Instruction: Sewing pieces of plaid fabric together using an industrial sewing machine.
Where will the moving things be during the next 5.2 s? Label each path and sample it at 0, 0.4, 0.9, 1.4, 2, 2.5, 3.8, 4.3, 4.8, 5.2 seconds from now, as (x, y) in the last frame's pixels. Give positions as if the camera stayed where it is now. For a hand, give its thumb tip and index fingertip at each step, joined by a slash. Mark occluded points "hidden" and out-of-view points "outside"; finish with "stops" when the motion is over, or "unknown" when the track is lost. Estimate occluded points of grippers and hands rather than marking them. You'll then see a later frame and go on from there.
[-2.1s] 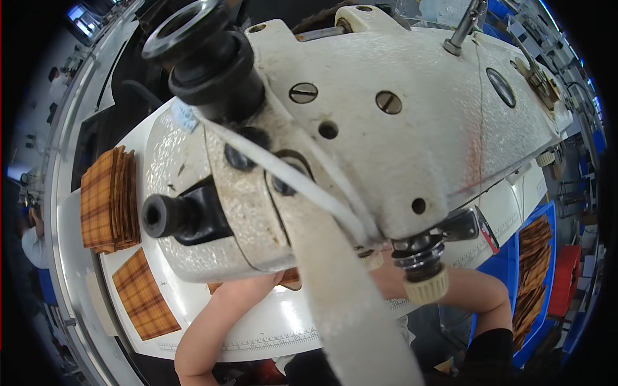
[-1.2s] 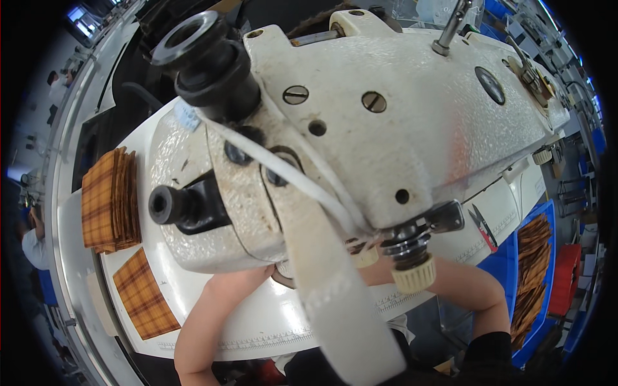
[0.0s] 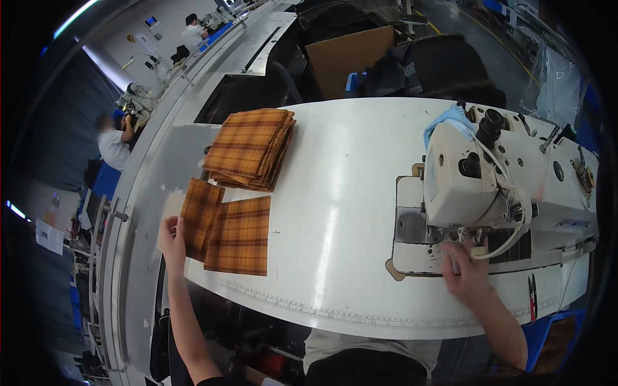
orange plaid fabric piece: (199, 218) (208, 232) stops
orange plaid fabric piece: (238, 236) (241, 231) (256, 240) (256, 238) (237, 229) (154, 220) (368, 289) (369, 295) stops
orange plaid fabric piece: hidden hidden hidden hidden (258, 251) (261, 236) stops
left hand: (182, 220)/(183, 222) (242, 259)/(244, 251) (259, 271)/(261, 262) (258, 265)/(261, 260) (210, 232)/(220, 225) (141, 240)/(138, 225) (338, 292)/(327, 275) (362, 290)/(360, 281) (376, 291)/(375, 283) (375, 291)/(370, 284)
right hand: (445, 261)/(444, 248) (442, 265)/(436, 255) (341, 289)/(333, 276) (297, 272)/(285, 263) (269, 269)/(266, 257) (270, 264)/(264, 235) (392, 318)/(399, 301) (388, 324)/(394, 304) (377, 340)/(392, 312) (374, 343)/(388, 317)

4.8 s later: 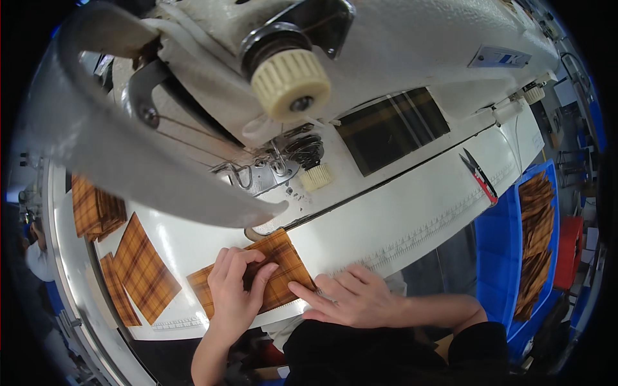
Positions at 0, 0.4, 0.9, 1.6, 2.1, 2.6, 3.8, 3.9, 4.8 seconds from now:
orange plaid fabric piece: (254, 279) (254, 279) (254, 279) (250, 277) (240, 244) hidden hidden hidden (267, 275)
left hand: (268, 265)/(259, 258) (266, 266)/(254, 263) (264, 265)/(252, 264) (266, 262)/(254, 264) (280, 261)/(279, 230) (267, 232)/(262, 215) (249, 215)/(245, 193) (244, 204)/(245, 186) (268, 272)/(240, 285)
right hand: (306, 315)/(297, 282) (308, 317)/(296, 289) (308, 319)/(297, 288) (310, 316)/(300, 287) (307, 301)/(303, 256) (300, 255)/(297, 210) (312, 212)/(315, 191) (317, 211)/(315, 190) (329, 230)/(319, 211)

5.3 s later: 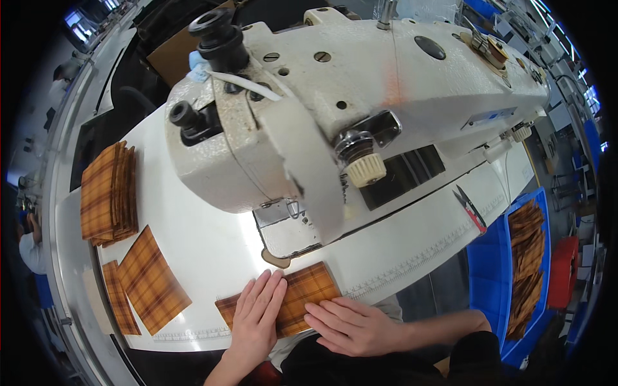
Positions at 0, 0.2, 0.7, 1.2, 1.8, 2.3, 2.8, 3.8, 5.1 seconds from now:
orange plaid fabric piece: (281, 303) (284, 303) (285, 302) (285, 302) (294, 305) (276, 311) (262, 291) (257, 288) (207, 255)
left hand: (268, 309)/(281, 280) (268, 310)/(280, 284) (267, 312)/(275, 291) (264, 314)/(276, 290) (243, 330)/(241, 298) (230, 325)/(226, 291) (245, 293)/(235, 258) (294, 279)/(297, 256) (275, 247)/(276, 236)
right hand: (320, 339)/(310, 314) (303, 327)/(296, 292) (283, 348)/(282, 291) (279, 348)/(282, 288) (329, 341)/(316, 286) (344, 334)/(319, 282) unknown

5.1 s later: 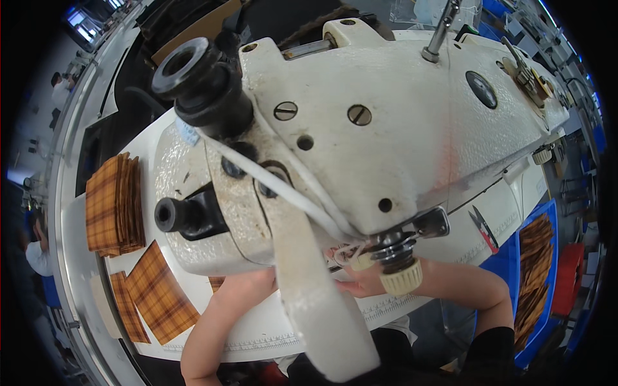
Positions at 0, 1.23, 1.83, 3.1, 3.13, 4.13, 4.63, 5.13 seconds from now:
orange plaid fabric piece: (218, 283) (210, 251) (113, 293) (122, 308) stops
orange plaid fabric piece: (159, 293) (159, 293) (159, 293) (278, 304) (278, 304) (264, 308) stops
left hand: (286, 263)/(287, 252) (261, 240)/(267, 224) (95, 296)/(93, 294) (238, 327)/(227, 330) (239, 325)/(226, 327) (280, 301)/(272, 298) (280, 299)/(270, 298) (282, 294)/(274, 291)
right hand: (324, 281)/(351, 260) (341, 252)/(342, 235) (348, 246)/(334, 234) (326, 315)/(324, 297) (326, 315)/(325, 300) (315, 352)/(309, 324) (315, 351)/(312, 323) (320, 347)/(317, 321)

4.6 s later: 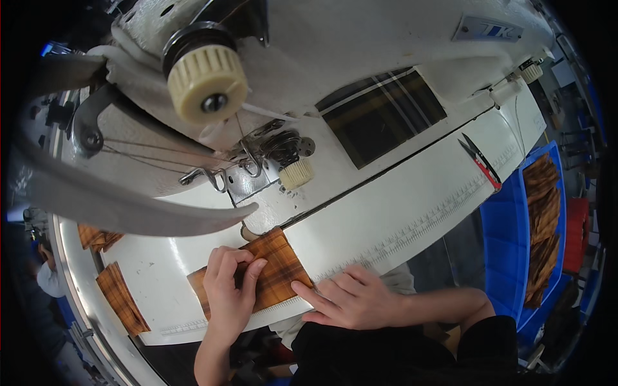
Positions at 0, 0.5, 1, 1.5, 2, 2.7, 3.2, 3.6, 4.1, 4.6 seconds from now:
orange plaid fabric piece: (251, 276) (250, 276) (219, 241) (208, 246) (198, 250) hidden hidden (210, 212) (276, 284) (280, 297)
left hand: (259, 261)/(247, 261) (259, 255)/(249, 252) (269, 232)/(263, 200) (265, 224)/(263, 196) (263, 216)/(261, 208) (253, 223)/(259, 195) (240, 207)/(246, 183) (212, 225)/(204, 204) (275, 284)/(269, 266) (276, 292)/(283, 266)
right hand: (306, 318)/(294, 284) (310, 313)/(300, 282) (305, 274)/(296, 222) (296, 253)/(287, 197) (302, 240)/(313, 215) (308, 221)/(315, 200) (308, 209)/(316, 193) (311, 221)/(302, 201) (323, 314)/(306, 290) (301, 329)/(293, 266)

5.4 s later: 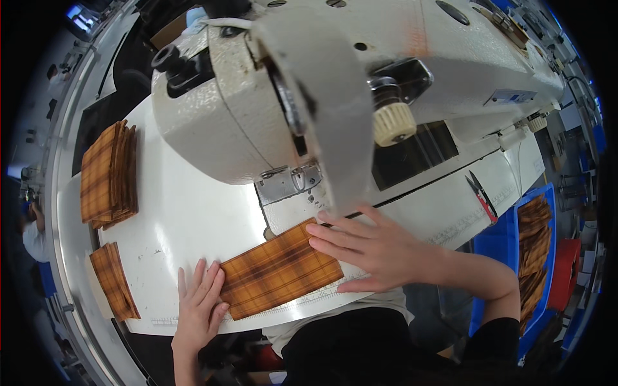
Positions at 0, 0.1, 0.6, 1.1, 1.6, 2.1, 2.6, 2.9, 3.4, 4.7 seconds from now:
orange plaid fabric piece: (113, 281) (113, 281) (113, 281) (113, 281) (113, 281) (113, 281) (113, 281) (113, 281) (113, 281) (203, 292)
orange plaid fabric piece: (279, 270) (275, 266) (261, 256) (240, 243) (244, 240) (212, 245) (215, 235) (206, 225) (201, 212) (184, 286)
left hand: (225, 303)/(222, 268) (219, 293)/(216, 259) (291, 249)/(296, 224) (284, 233)/(285, 222) (284, 229)/(285, 209) (277, 232)/(282, 215) (266, 241)/(273, 230) (265, 216)/(276, 196) (246, 198)/(247, 178) (184, 294)/(165, 276)
right hand: (336, 291)/(315, 239) (335, 289)/(315, 239) (330, 292)/(316, 236) (325, 272)/(326, 225) (319, 254)/(349, 220) (320, 252)/(349, 226) (325, 237)/(340, 221) (321, 222)/(336, 210) (331, 214)/(342, 201) (306, 294)/(297, 271)

